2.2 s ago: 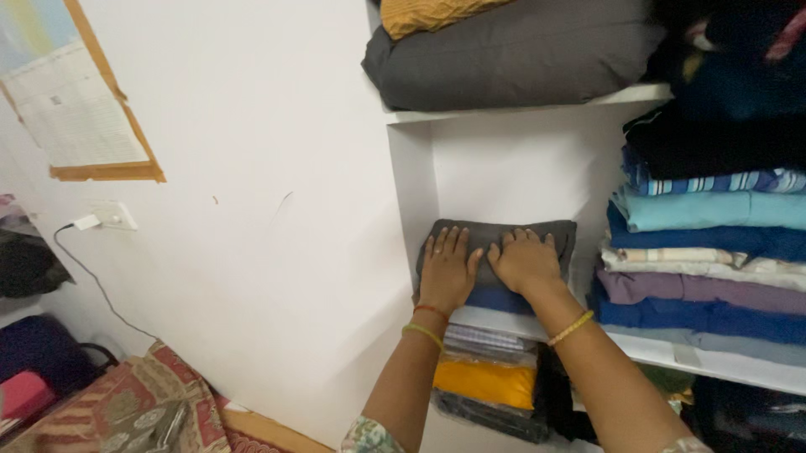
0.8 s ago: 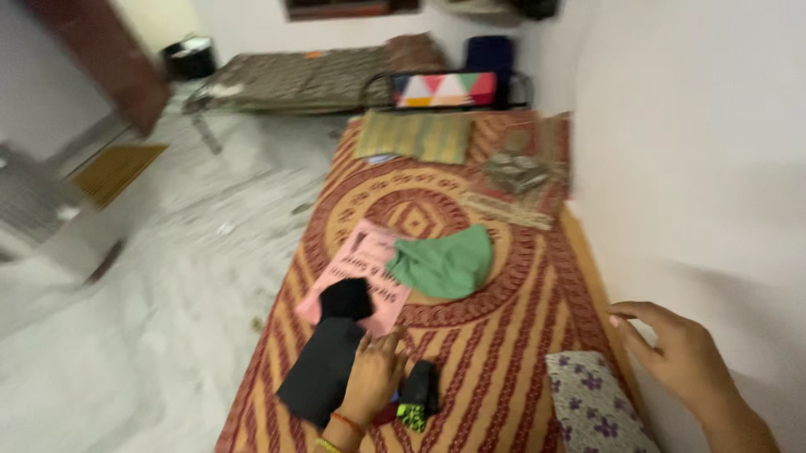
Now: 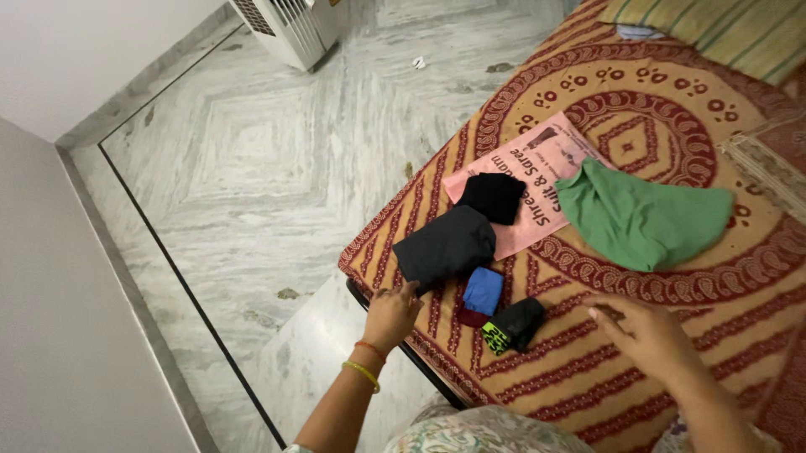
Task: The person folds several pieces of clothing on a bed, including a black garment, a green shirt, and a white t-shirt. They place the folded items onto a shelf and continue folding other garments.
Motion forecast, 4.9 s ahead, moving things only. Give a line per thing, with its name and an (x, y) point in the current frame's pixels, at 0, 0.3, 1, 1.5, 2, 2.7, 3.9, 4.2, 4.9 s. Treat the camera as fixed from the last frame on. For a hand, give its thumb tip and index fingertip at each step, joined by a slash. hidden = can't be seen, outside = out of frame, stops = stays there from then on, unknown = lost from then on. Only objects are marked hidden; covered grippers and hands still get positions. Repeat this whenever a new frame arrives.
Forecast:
dark grey folded garment: (443, 248) (443, 248) (452, 253) (447, 259) (457, 261) (459, 256) (558, 323) (657, 423) hidden
left hand: (421, 303)/(416, 285) (406, 265)/(397, 253) (428, 242)/(424, 235) (456, 265)/(460, 256) (460, 267)/(465, 254) (439, 263)/(424, 242) (531, 302)/(541, 305) (657, 372)/(659, 378) outside
right hand: (588, 312)/(589, 301) (516, 281)/(518, 272) (455, 230)/(457, 229) (465, 246)/(483, 260) (475, 254)/(488, 272) (474, 259)/(481, 268) (603, 305)/(605, 322) (734, 435)/(699, 414) unknown

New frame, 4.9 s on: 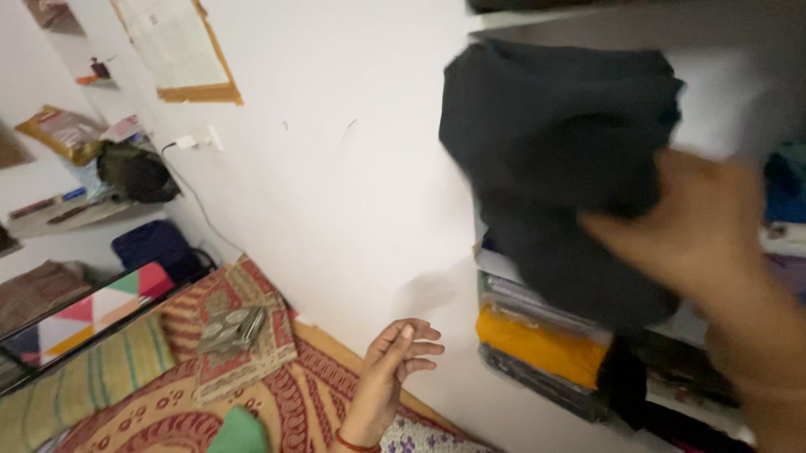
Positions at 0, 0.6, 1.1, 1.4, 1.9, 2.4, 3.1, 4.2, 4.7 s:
dark grey folded garment: (563, 170) (603, 166) (634, 116) (636, 148) (611, 162) (608, 176) (602, 208) stops
left hand: (408, 328)/(426, 327) (541, 272)/(556, 266) (520, 105)/(571, 103) (512, 89)/(538, 104) (539, 124)/(544, 109) (559, 148)/(548, 153) (455, 325)/(453, 296) outside outside
right hand: (583, 218)/(642, 187) (594, 145)/(581, 133) (654, 105)/(631, 70) (582, 150)/(582, 139) (593, 218)/(613, 146) (620, 224)/(628, 155) (520, 359)/(504, 328) outside outside

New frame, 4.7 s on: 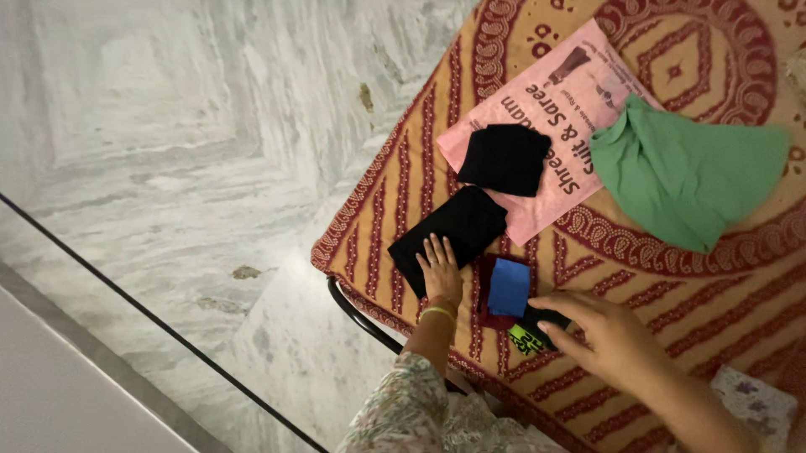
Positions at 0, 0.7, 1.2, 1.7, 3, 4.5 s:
black folded garment: (450, 235) (453, 220) (508, 286) outside hidden hidden
left hand: (457, 276)/(444, 240) (445, 237)/(444, 216) (476, 292)/(474, 258) outside unknown
right hand: (539, 328)/(529, 297) (549, 330)/(540, 302) (638, 431)/(620, 383) outside unknown

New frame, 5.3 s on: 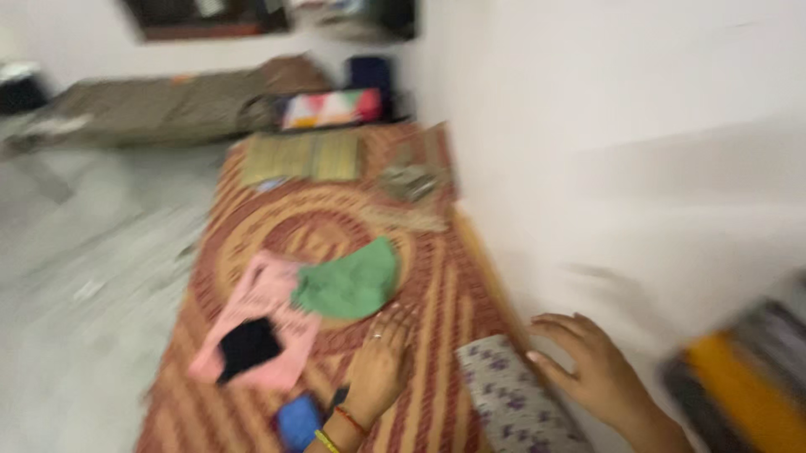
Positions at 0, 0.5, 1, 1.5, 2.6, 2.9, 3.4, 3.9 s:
green garment: (350, 283) (350, 283) (350, 283) (350, 283) (351, 276) (333, 289) (303, 345) (286, 332)
left hand: (408, 347)/(412, 314) (236, 424)/(232, 402) (251, 433)/(247, 426) (241, 445)/(230, 436) (246, 448)/(231, 429) (242, 448)/(232, 427) (259, 357)/(270, 362) (251, 315)/(258, 300)
right hand: (534, 356)/(532, 327) (358, 372)/(351, 347) (307, 384)/(307, 375) (302, 375)/(302, 369) (322, 324)/(324, 306) (302, 332)/(310, 325) (278, 359)/(274, 354) (341, 372)/(341, 353)

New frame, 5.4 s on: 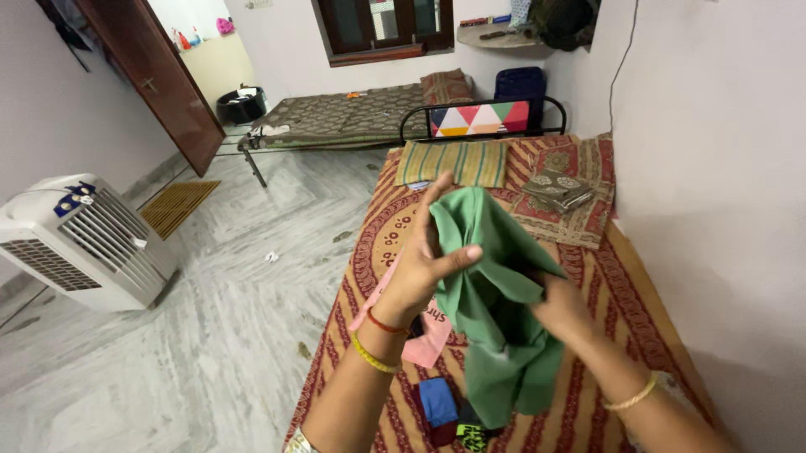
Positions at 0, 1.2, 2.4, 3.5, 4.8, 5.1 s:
green garment: (497, 302) (420, 330) (416, 309) (404, 325) (418, 345) (415, 346)
left hand: (484, 257)/(449, 176) (408, 283)/(443, 290) (407, 280)/(391, 236) (423, 306)/(422, 290) (417, 314)/(428, 303) (408, 332)/(407, 313)
right hand: (525, 293)/(527, 266) (447, 336)/(452, 327) (461, 276)/(451, 265) (451, 256)/(438, 262) (464, 312)/(456, 294) (440, 322)/(431, 312)

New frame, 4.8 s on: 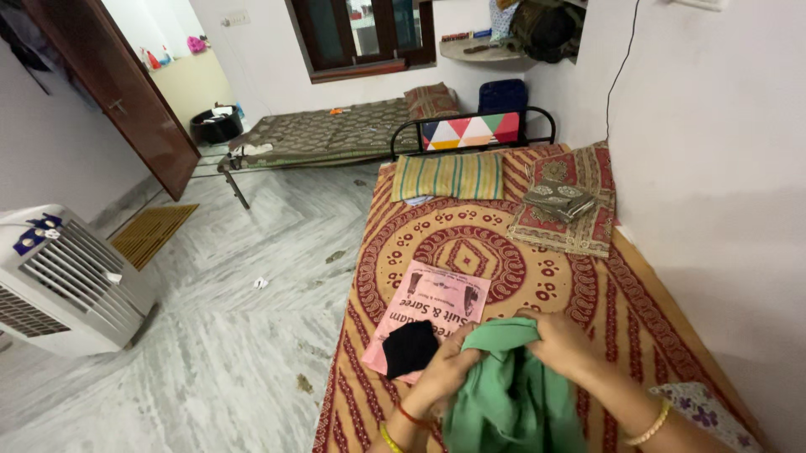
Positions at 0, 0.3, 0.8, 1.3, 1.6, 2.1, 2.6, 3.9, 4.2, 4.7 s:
green garment: (506, 388) (506, 389) (501, 426) outside outside outside outside (30, 300) (55, 259) (147, 236)
left hand: (489, 348)/(497, 333) (476, 368)/(470, 345) (452, 413)/(469, 380) (407, 440)/(433, 410) outside/(358, 445) outside outside outside/(4, 240) outside (133, 225)/(145, 222)
right hand: (530, 339)/(516, 319) (512, 355)/(494, 342) (520, 413)/(507, 406) (490, 416)/(472, 407) outside (303, 345)/(300, 349) (25, 389)/(33, 395) (61, 317)/(95, 278) (118, 244)/(128, 246) (164, 202)/(172, 217)

